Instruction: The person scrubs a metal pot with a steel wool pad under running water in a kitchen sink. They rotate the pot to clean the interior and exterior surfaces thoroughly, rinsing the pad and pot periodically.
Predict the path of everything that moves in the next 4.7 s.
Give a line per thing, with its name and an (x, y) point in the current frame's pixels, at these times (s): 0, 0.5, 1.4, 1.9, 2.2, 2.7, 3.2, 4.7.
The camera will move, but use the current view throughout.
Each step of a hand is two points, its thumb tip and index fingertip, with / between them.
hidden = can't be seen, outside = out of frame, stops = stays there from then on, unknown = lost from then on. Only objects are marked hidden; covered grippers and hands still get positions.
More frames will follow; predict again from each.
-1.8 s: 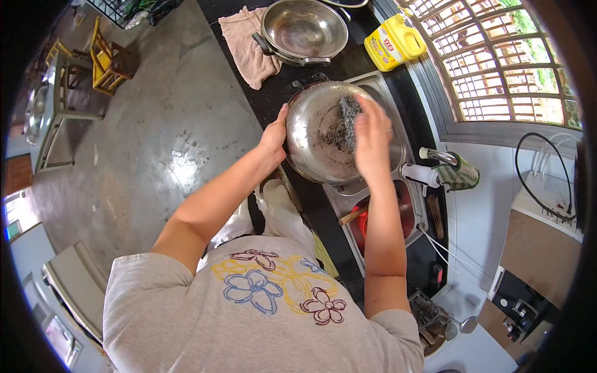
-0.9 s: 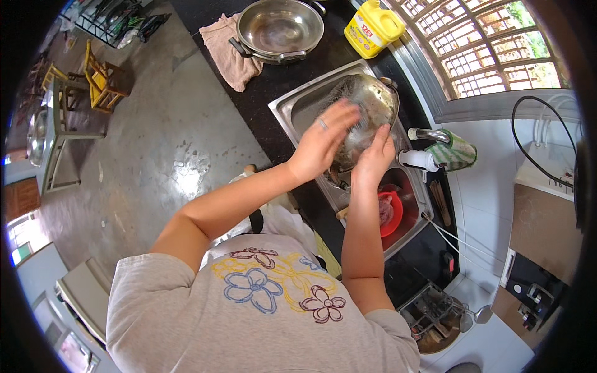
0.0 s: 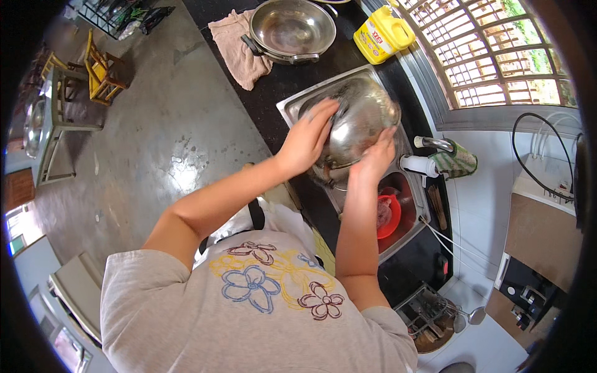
steel pot with two handles: (353, 129) (327, 123) (338, 145) (356, 143) (363, 147) (368, 147) (365, 147) (358, 131)
steel wool pad: (336, 107) (325, 80) (289, 124) (310, 106) (321, 111) (328, 114) (349, 130) (370, 127)
left hand: (328, 124)/(337, 104) (312, 83)/(323, 67) (298, 104)/(302, 107) (332, 109)/(323, 110) (344, 116)/(335, 114) (354, 119)/(341, 113) (367, 134)/(362, 123) (377, 133)/(381, 125)
right hand: (397, 126)/(377, 120) (380, 131)/(370, 121) (374, 167)/(367, 157) (419, 185)/(414, 180) (418, 181)/(413, 180) (411, 180)/(407, 180) (380, 134)/(382, 125) (375, 147)/(367, 150)

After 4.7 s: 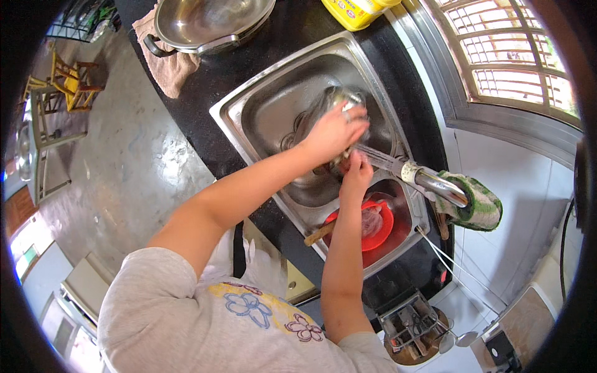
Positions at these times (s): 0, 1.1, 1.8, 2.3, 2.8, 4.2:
steel pot with two handles: (332, 129) (341, 129) (340, 141) (332, 143) (330, 151) (338, 149)
steel wool pad: (354, 117) (313, 108) (352, 116) (342, 124) (339, 135) (341, 124)
left hand: (356, 133)/(364, 122) (316, 115)/(314, 110) (346, 124)/(353, 117) (340, 130)/(346, 121) (335, 137)/(341, 131) (338, 137)/(350, 121)
right hand: (355, 151)/(345, 154) (369, 133)/(358, 137) (356, 164)/(351, 166) (337, 173)/(336, 175) (326, 164)/(334, 145) (378, 180)/(364, 167)

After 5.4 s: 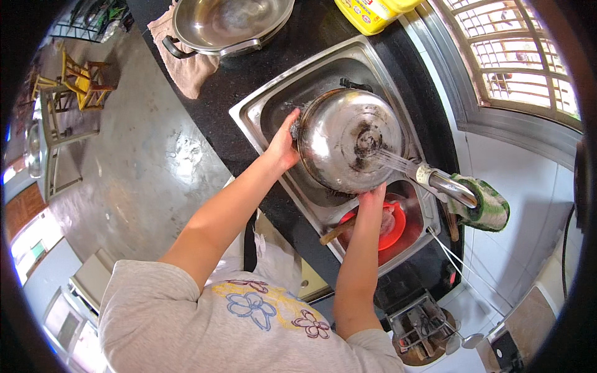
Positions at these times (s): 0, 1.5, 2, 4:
steel pot with two handles: (350, 141) (358, 129) (370, 139) (344, 133)
steel wool pad: (296, 130) (313, 131) (336, 120) (317, 148)
left hand: (301, 113)/(315, 119) (312, 105)/(325, 108) (340, 102)/(341, 108) (314, 134)/(316, 133)
right hand: (384, 160)/(373, 150) (372, 168)/(396, 158) (391, 177)/(382, 172) (422, 191)/(423, 184)

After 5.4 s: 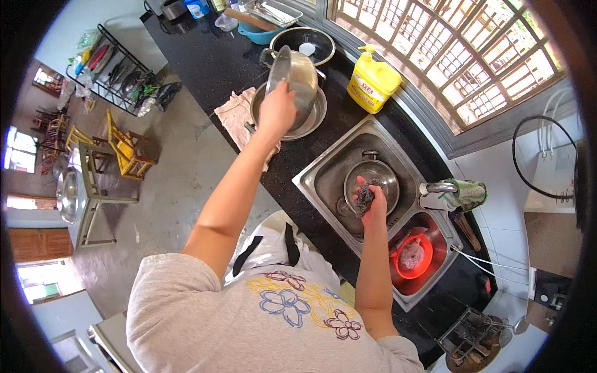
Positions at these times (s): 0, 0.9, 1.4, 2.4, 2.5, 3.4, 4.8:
steel wool pad: (364, 199) (317, 213) (301, 209) (304, 201) (311, 185) (312, 200) (321, 169)
steel pot with burnt bottom: (294, 89) (322, 201) (307, 200) (306, 199) (307, 199) (308, 196) hidden
left hand: (291, 93)/(287, 89) (281, 192)/(291, 197) (294, 211)/(286, 194) (315, 223)/(289, 189) (320, 222)/(293, 185) (317, 222)/(293, 184) unknown
right hand: (371, 187)/(369, 180) (312, 218)/(313, 207) (298, 214)/(296, 202) (307, 206)/(306, 199) (311, 192)/(311, 185) (314, 207)/(312, 201) (321, 172)/(319, 165)

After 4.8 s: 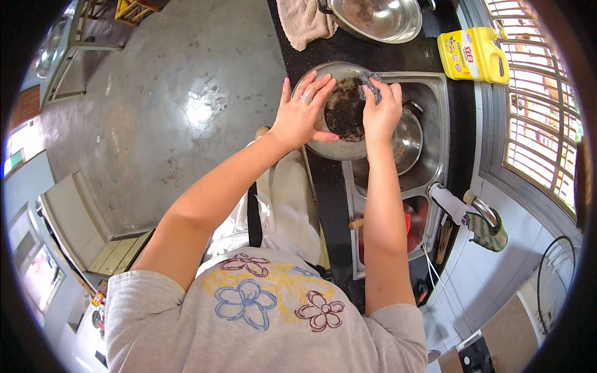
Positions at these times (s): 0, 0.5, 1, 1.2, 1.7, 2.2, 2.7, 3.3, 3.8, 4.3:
steel wool pad: (370, 88) (343, 122) (340, 117) (352, 74) (337, 104) (368, 80) (362, 94) (342, 80) (344, 96) (359, 80)
steel pot with burnt bottom: hidden (341, 108) (333, 94) (333, 96) (333, 95) (337, 95) stops
right hand: (368, 90)/(372, 82) (344, 134)/(344, 123) (341, 124)/(342, 113) (354, 71)/(354, 61) (339, 105)/(339, 102) (366, 73)/(369, 75) (369, 92)/(367, 80) (351, 86)/(354, 63) (325, 119)/(373, 89) (317, 124)/(378, 91)

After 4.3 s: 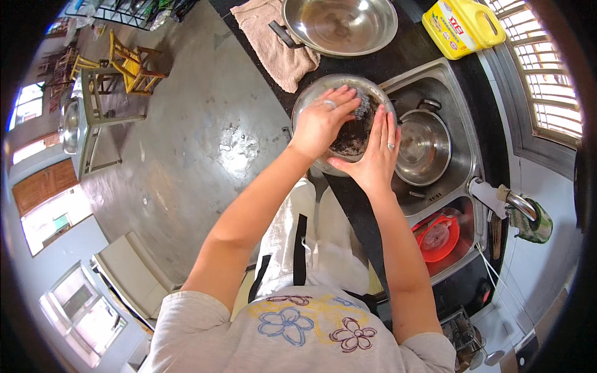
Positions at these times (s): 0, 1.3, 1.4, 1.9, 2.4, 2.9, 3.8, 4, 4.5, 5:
steel wool pad: (359, 104) (331, 94) (351, 135) (332, 103) (349, 118) (335, 138) (341, 111) (332, 120) (344, 132) (366, 106)
steel pot with burnt bottom: (344, 124) (341, 120) (338, 119) (338, 120) (339, 122) (334, 129) (331, 132) (326, 135) (342, 139) (351, 150)
left hand: (346, 120)/(357, 102) (325, 111)/(333, 96) (339, 152)/(352, 137) (324, 118)/(331, 106) (335, 136)/(347, 124) (333, 159)/(342, 143) (346, 131)/(344, 113) (334, 135)/(326, 109) (307, 126)/(312, 135) (301, 132)/(312, 144)
right hand: (334, 159)/(382, 108) (330, 159)/(379, 106) (333, 155)/(380, 105) (327, 160)/(378, 107) (328, 157)/(382, 110) (328, 166)/(376, 115) (336, 169)/(374, 114) (329, 164)/(346, 118) (341, 141)/(346, 114) (364, 109)/(367, 94)

